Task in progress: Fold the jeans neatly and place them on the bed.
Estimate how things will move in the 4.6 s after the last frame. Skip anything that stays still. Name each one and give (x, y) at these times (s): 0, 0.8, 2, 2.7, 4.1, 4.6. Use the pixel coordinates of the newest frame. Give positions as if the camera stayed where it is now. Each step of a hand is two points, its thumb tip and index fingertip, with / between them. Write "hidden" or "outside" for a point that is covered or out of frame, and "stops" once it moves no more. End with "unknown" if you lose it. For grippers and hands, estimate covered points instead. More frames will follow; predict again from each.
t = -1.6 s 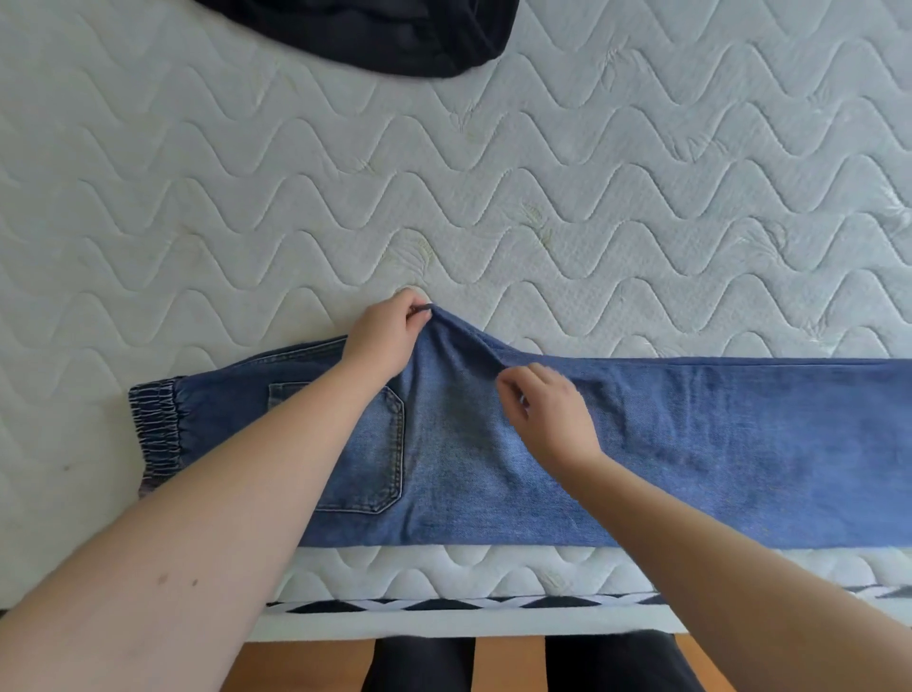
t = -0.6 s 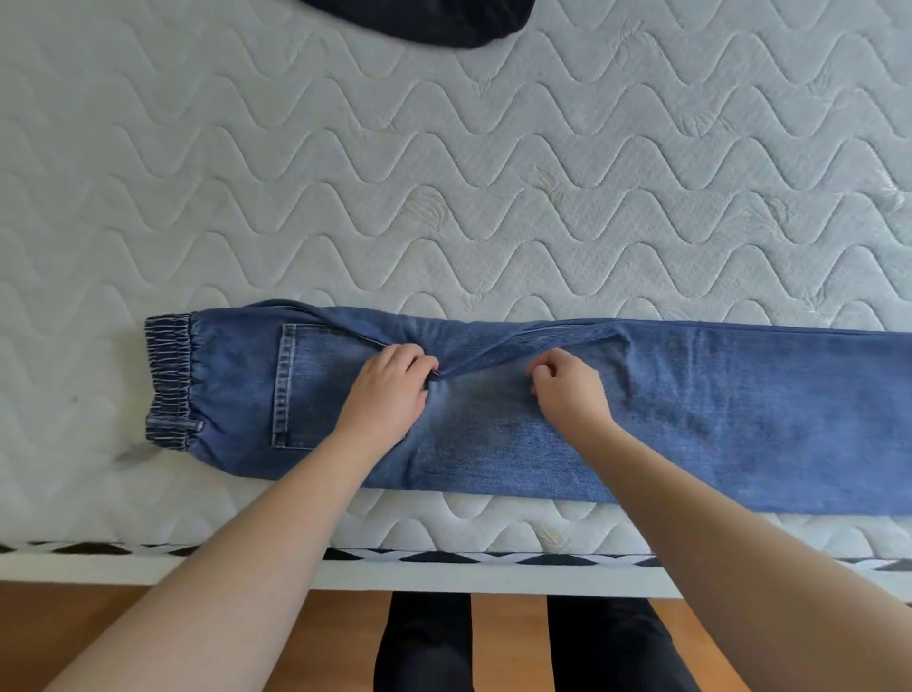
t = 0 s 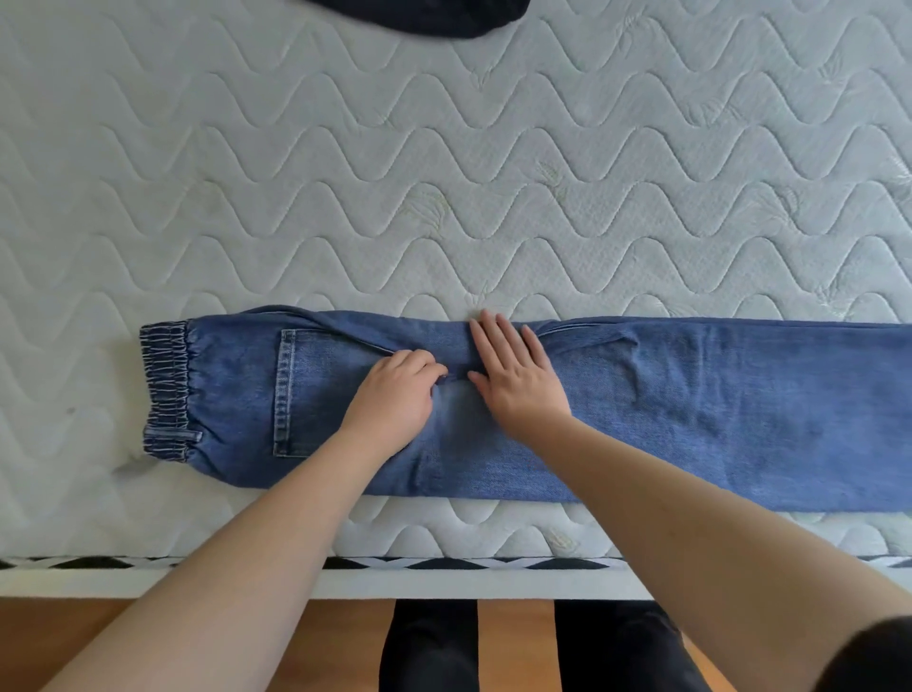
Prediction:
blue denim jeans: (506, 435) (520, 416) (540, 411) (571, 415) (571, 396) (576, 402)
left hand: (422, 391)/(437, 372) (445, 345)/(439, 329) (332, 343)/(344, 318) (408, 365)/(393, 354) (688, 433)/(710, 365) (690, 430)/(707, 365)
right hand: (476, 373)/(484, 331) (543, 372)/(558, 321) (452, 362)/(435, 315) (476, 394)/(487, 346) outside outside

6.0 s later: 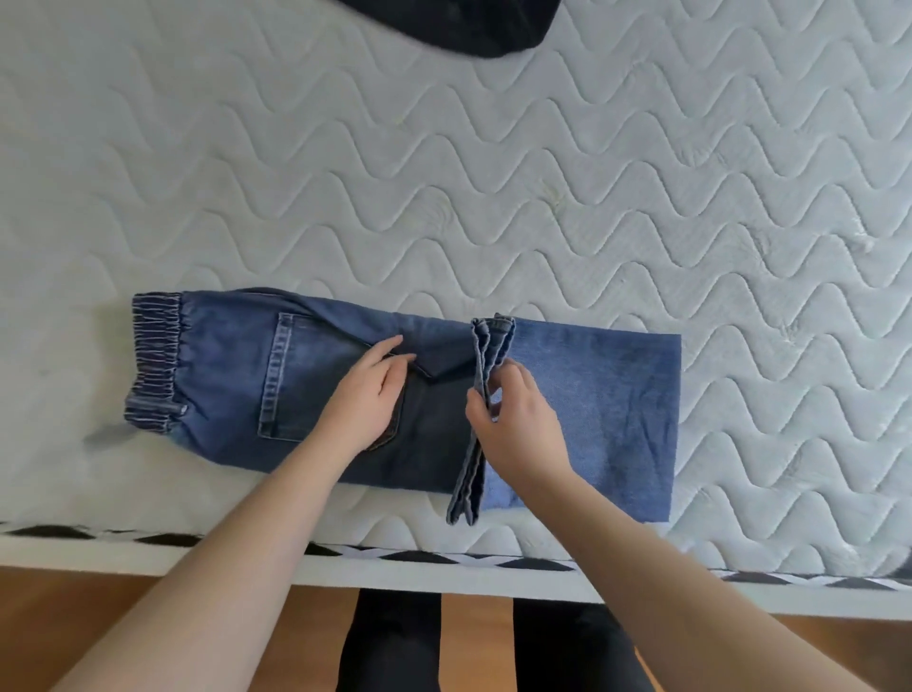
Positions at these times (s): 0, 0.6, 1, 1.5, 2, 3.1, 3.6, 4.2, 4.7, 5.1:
blue denim jeans: (435, 407) (416, 411) (432, 411) (429, 395) (412, 407) (381, 405) (494, 441) (552, 424) (544, 422) (531, 418)
left hand: (400, 359)/(411, 350) (438, 363)/(423, 365) (448, 372)/(432, 382) (449, 413)/(412, 404) (390, 428)/(374, 419) (175, 412)/(171, 371) (399, 449)/(434, 335) (566, 376)/(567, 327) (559, 378)/(540, 349) (553, 352)/(527, 353)
right hand: (472, 389)/(485, 394) (467, 424)/(445, 391) (520, 449)/(487, 412) (508, 457)/(476, 401) (443, 379)/(429, 326) (407, 377)/(417, 324) (519, 389)/(493, 340) (623, 382)/(619, 379) (615, 424)/(615, 407) (610, 391)/(656, 365)

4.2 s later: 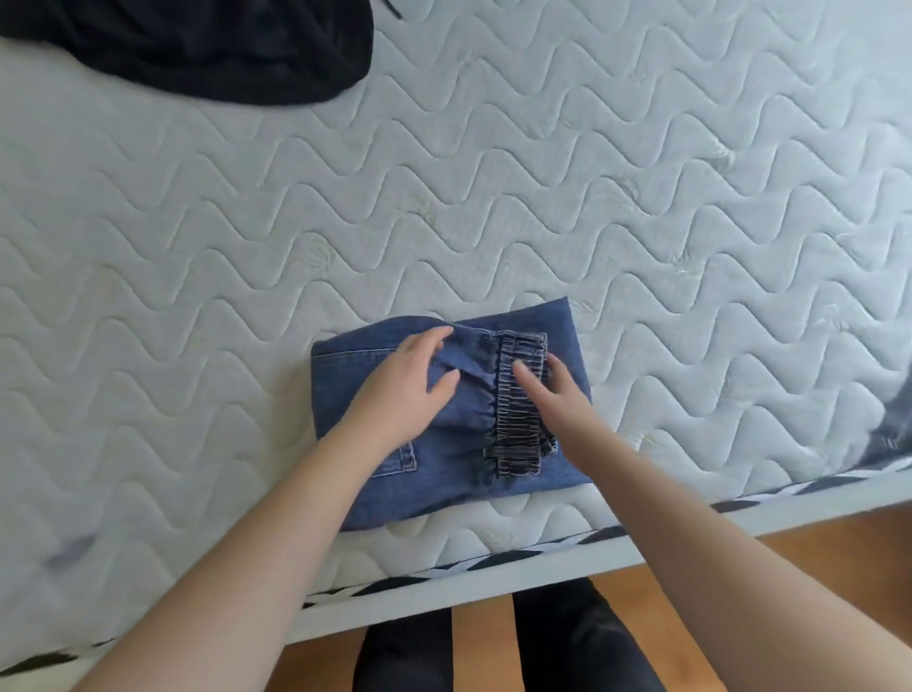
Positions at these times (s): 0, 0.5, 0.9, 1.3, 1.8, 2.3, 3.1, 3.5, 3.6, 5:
left hand: (453, 372)/(447, 325) (448, 376)/(438, 352) (459, 350)/(440, 357) (458, 349)/(439, 347) (450, 423)/(440, 379) (436, 412)/(430, 370) (344, 416)/(346, 396) (368, 416)/(339, 394) (354, 421)/(322, 394) unknown
right hand: (514, 361)/(523, 356) (514, 403)/(515, 386) (520, 370)/(559, 332) (486, 382)/(491, 341) (484, 379)/(492, 337) (498, 385)/(520, 327) (505, 411)/(548, 364) (498, 406)/(538, 357) (507, 407)/(541, 355) unknown

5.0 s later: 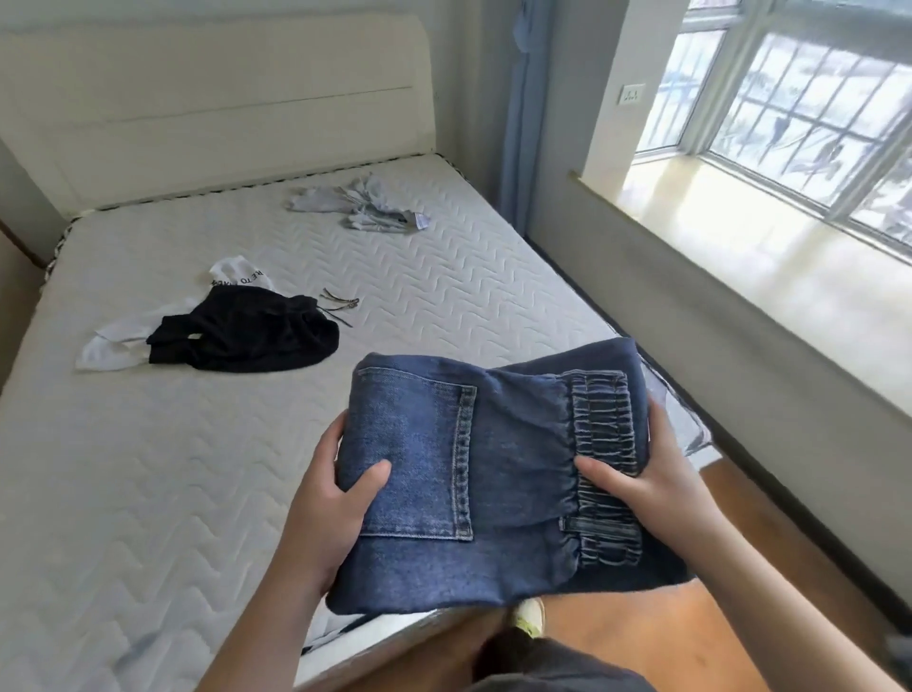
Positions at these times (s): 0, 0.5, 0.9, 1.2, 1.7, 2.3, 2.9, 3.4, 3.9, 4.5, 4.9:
blue denim jeans: (502, 478) (790, 589) outside outside outside outside outside outside (840, 236) (770, 201) (708, 206)
left hand: (390, 463)/(360, 410) (649, 514)/(619, 438) outside outside outside outside outside (860, 259)/(822, 238) (793, 234)/(748, 221) (732, 218)/(698, 206) (677, 223)/(644, 214)
right hand: (574, 465)/(618, 386) (892, 611)/outside outside outside outside outside outside outside (864, 234)/(876, 204) (780, 194)/(771, 171) (714, 197)/(702, 175)

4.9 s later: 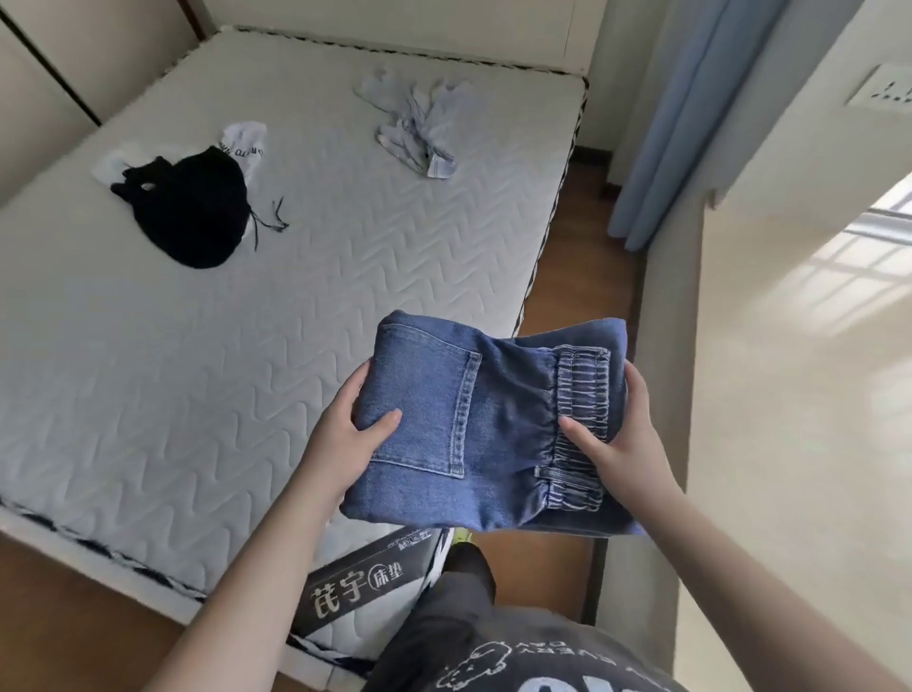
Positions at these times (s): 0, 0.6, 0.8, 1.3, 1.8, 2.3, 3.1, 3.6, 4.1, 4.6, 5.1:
blue denim jeans: (492, 428) (438, 334) (444, 320) (435, 321) (421, 339) stops
left hand: (400, 413)/(377, 356) (370, 308)/(362, 268) (382, 296)/(373, 259) (387, 299)/(379, 285) (373, 317)/(364, 308) (378, 297)/(372, 305) (401, 334)/(380, 323) (413, 354)/(389, 341) (428, 373)/(429, 391) (436, 364)/(414, 352) (443, 371)/(423, 359)
right hand: (560, 419)/(617, 359) (488, 334)/(526, 303) (489, 318)/(522, 295) (468, 324)/(485, 324) (460, 342)/(479, 350) (455, 330)/(477, 338) (440, 316)/(437, 297) (434, 327)/(439, 301) (446, 331)/(469, 321) (447, 345)/(444, 324) (448, 347)/(444, 330)

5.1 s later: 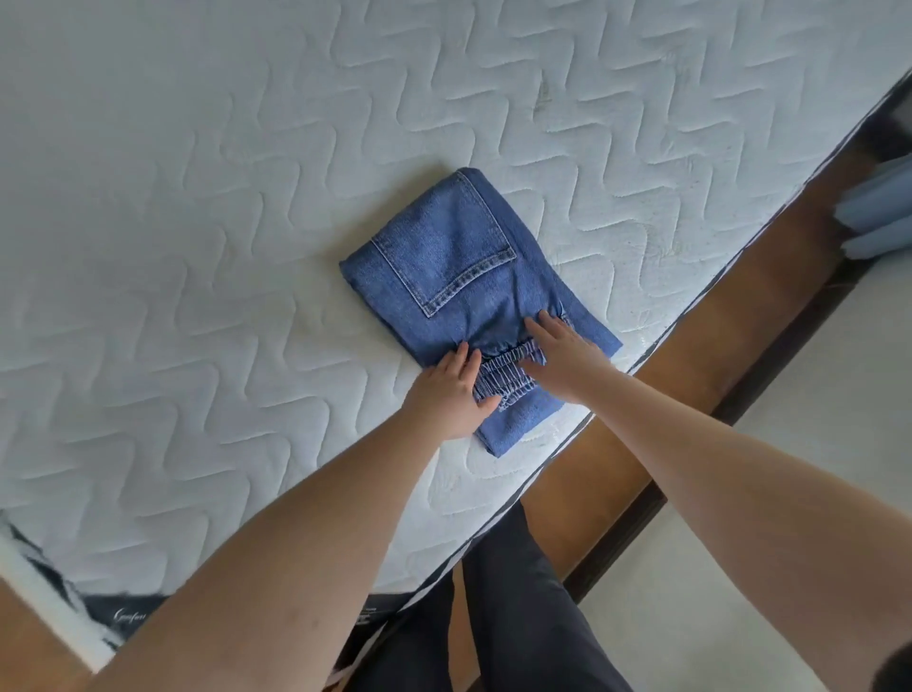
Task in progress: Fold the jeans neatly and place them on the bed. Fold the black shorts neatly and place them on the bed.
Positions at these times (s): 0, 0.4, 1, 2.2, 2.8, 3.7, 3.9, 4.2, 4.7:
left hand: (494, 396)/(471, 347) (384, 499)/(383, 456) outside outside unknown
right hand: (522, 356)/(529, 314) (521, 449)/(512, 422) outside outside unknown

